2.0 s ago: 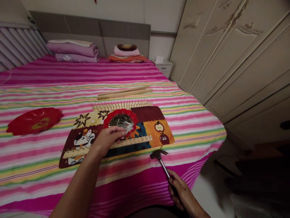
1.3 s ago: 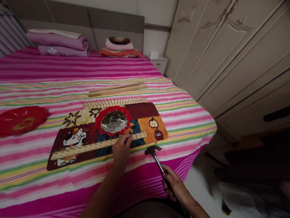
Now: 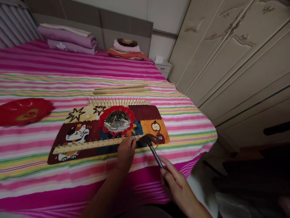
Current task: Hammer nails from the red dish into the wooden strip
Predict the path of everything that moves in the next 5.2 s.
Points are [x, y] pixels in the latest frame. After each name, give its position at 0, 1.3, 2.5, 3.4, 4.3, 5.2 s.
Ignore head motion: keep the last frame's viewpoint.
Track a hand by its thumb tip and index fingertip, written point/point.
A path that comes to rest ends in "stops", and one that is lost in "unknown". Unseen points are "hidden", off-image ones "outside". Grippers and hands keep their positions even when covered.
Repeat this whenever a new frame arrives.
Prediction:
claw hammer with black grip: [158, 159] [157, 170] [157, 172] [149, 151] [155, 170] [155, 171]
left hand: [135, 140]/[136, 140] [115, 125]/[115, 126] [131, 139]/[130, 137] [131, 140]/[133, 141] [117, 128]/[119, 129] [118, 126]/[117, 128]
right hand: [162, 169]/[156, 157] [160, 174]/[156, 168] [160, 175]/[156, 168] [152, 159]/[147, 148] [158, 175]/[153, 168] [158, 174]/[154, 168]

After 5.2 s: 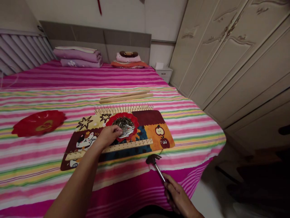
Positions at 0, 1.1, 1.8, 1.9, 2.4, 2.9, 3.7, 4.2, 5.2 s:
claw hammer with black grip: [161, 176] [162, 177] [162, 178] [162, 178] [150, 158] [155, 162] [162, 177] stops
small steel nail: [121, 130] [129, 144] [130, 145] [130, 144] [131, 145] [131, 144] hidden hidden hidden
left hand: [123, 132]/[122, 134] [131, 144]/[130, 143] [131, 145]/[131, 144] [131, 145]/[131, 144] [131, 146]/[133, 145] [131, 147]/[133, 146] [126, 134]/[128, 136] [127, 131]/[127, 134] [123, 145]/[122, 144]
right hand: [164, 180]/[160, 173] [164, 181]/[161, 174] [164, 182]/[160, 175] [164, 182]/[160, 175] [154, 165]/[149, 157] [158, 170]/[152, 161] [166, 180]/[161, 175] stops

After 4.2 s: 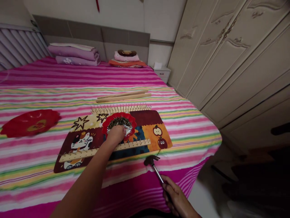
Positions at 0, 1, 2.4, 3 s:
left hand: [124, 132]/[125, 134] [120, 146]/[119, 145] [124, 146]/[123, 145] [125, 148]/[125, 147]

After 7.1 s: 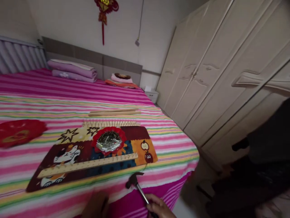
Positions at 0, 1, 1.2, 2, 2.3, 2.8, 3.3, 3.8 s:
small steel nail: hidden hidden hidden [105, 138] [103, 138] [94, 148] [77, 176] [82, 176]
right hand: [147, 205]/[142, 200] [148, 198]/[145, 197] stops

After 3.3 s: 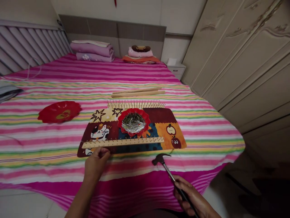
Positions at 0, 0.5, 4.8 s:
claw hammer with black grip: [173, 178] [172, 178] [167, 167]
small steel nail: [109, 151] [112, 151] [133, 141]
left hand: [109, 152]/[108, 154] [110, 155]/[110, 156] [133, 144]/[134, 143]
right hand: [174, 180]/[170, 179] [174, 180]/[170, 178] [172, 176]/[165, 167]

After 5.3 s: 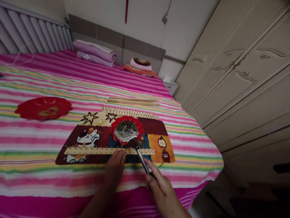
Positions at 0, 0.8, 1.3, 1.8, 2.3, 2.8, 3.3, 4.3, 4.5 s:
claw hammer with black grip: [145, 166] [153, 190] [154, 190] [155, 191] [156, 193] [156, 193] [153, 192] [150, 181] [155, 191]
small steel nail: hidden hidden hidden [124, 141] [118, 150] [121, 150] [121, 151] [120, 151] hidden
left hand: [125, 154]/[126, 153] [121, 144]/[121, 142] [121, 135]/[122, 137] [121, 143]/[124, 140] [119, 151]/[118, 148] [121, 150]/[120, 148] [122, 152]/[122, 151] [121, 153]/[122, 152] [119, 150]/[120, 147]
right hand: [146, 176]/[142, 160] [157, 197]/[153, 186] [158, 196]/[153, 185] [158, 196]/[154, 185] [158, 197]/[154, 185] [157, 197]/[154, 185] [156, 198]/[153, 185] [153, 192]/[149, 176] [159, 199]/[154, 187]

